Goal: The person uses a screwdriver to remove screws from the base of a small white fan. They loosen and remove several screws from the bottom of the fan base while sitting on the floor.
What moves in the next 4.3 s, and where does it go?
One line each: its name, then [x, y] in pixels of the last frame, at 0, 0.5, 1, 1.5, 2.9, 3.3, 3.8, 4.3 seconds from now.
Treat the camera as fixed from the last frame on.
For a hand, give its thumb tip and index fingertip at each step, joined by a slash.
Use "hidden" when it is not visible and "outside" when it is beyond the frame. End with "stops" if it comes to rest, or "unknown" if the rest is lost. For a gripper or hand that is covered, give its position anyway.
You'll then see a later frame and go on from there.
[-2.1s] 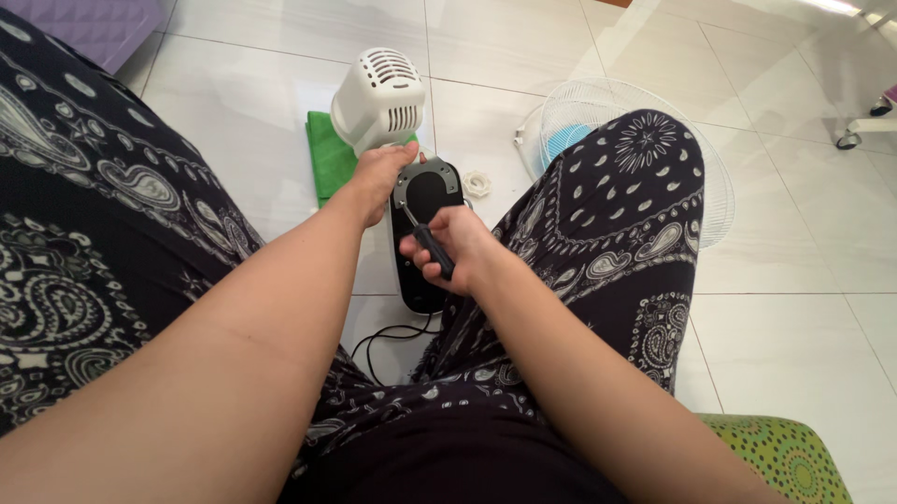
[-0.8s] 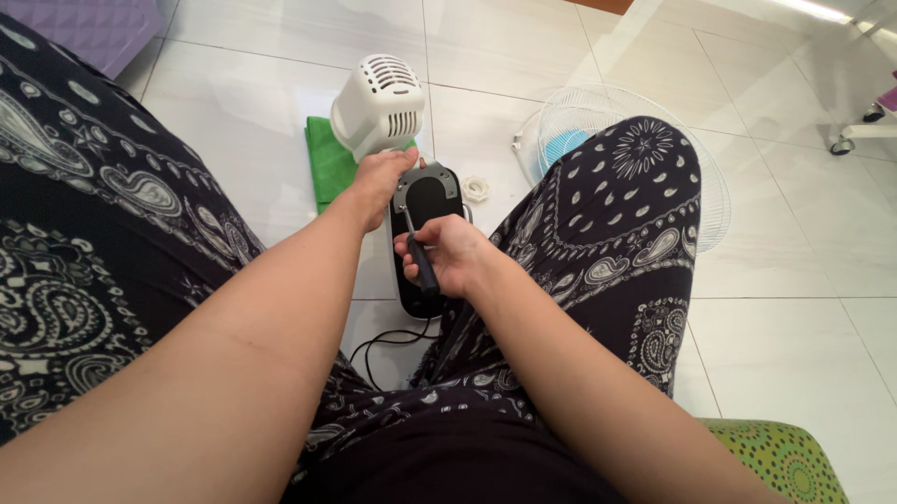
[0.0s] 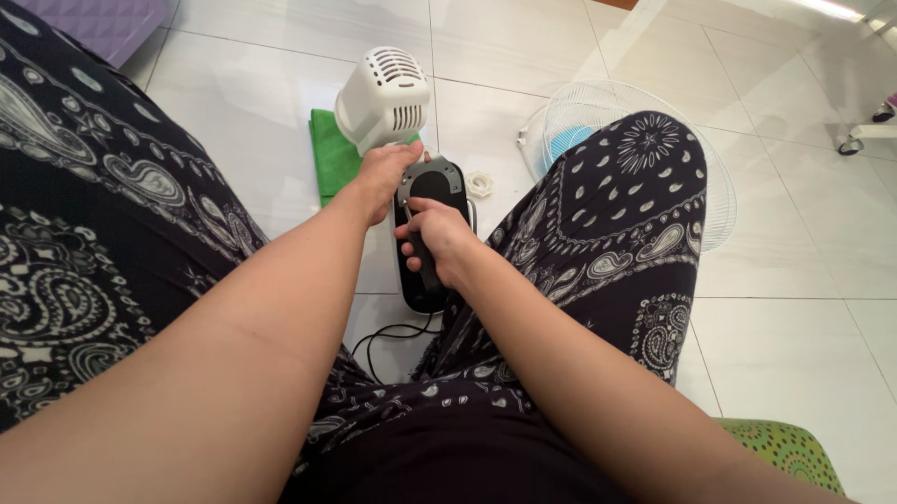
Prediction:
black-handled screwdriver: [419, 246] [431, 253] [437, 257] hidden hidden [520, 205] [514, 197] [504, 136]
right hand: [412, 225]/[409, 199] [420, 229]/[410, 203] [430, 228]/[427, 202] [413, 298]/[416, 318] [500, 290]/[505, 273] [494, 184]/[495, 194] [487, 172]/[493, 180] [507, 94]/[502, 99]

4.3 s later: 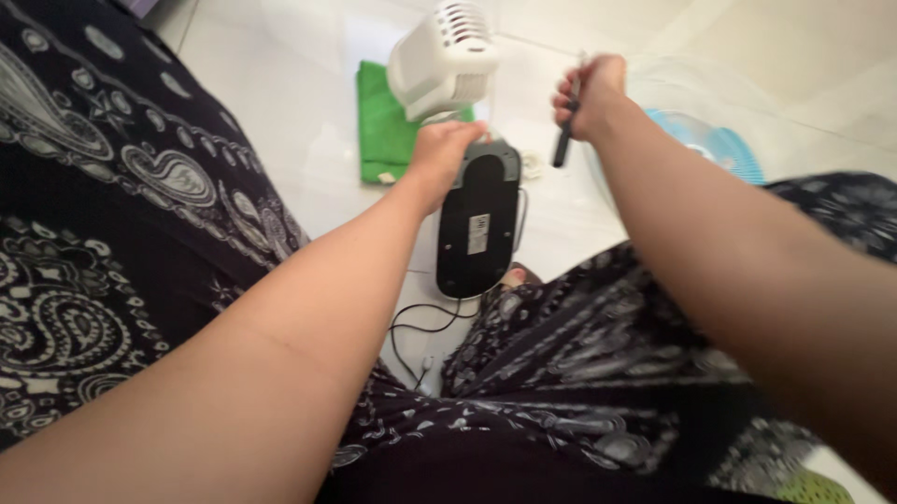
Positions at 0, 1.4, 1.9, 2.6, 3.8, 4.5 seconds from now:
black-handled screwdriver: [569, 119] [492, 214] [489, 210] [472, 194] [487, 181] [513, 179]
white fan body with black base: [462, 150] [465, 171] [465, 171] [465, 171] [455, 175] [453, 164]
left hand: [480, 126]/[486, 141] [496, 142]/[499, 132] [503, 150]/[493, 154] [494, 137]/[495, 151] [483, 149]/[488, 149] [464, 162]/[485, 134]
right hand: [583, 67]/[576, 74] [489, 186]/[475, 159] [512, 174]/[500, 167] [489, 166]/[487, 147] [486, 171]/[476, 164] [516, 162]/[504, 165]

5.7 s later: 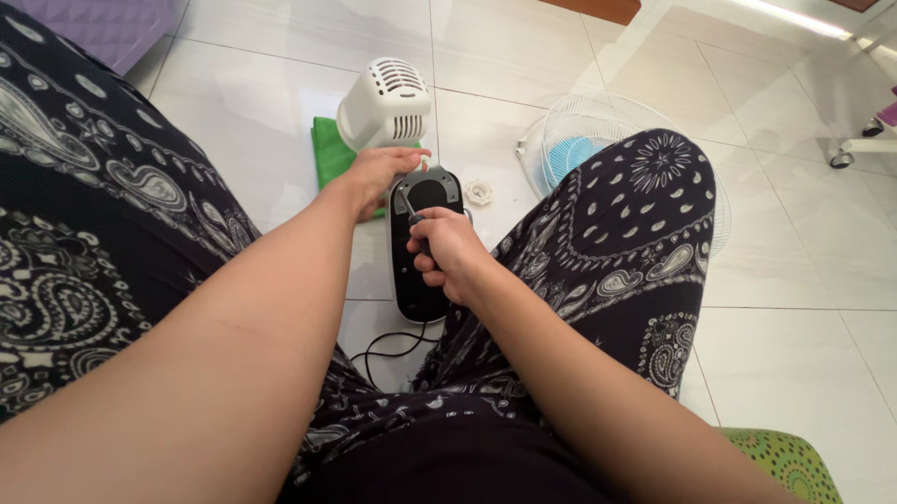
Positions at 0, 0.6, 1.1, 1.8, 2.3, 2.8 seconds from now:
left hand: [419, 158]/[430, 154] [419, 158]/[429, 154] [418, 158]/[429, 154] [417, 160]/[427, 156] [399, 179]/[428, 155] [404, 190]/[434, 154]
right hand: [415, 229]/[410, 218] [418, 228]/[413, 220] [421, 218]/[409, 226] [421, 209]/[401, 218] stops

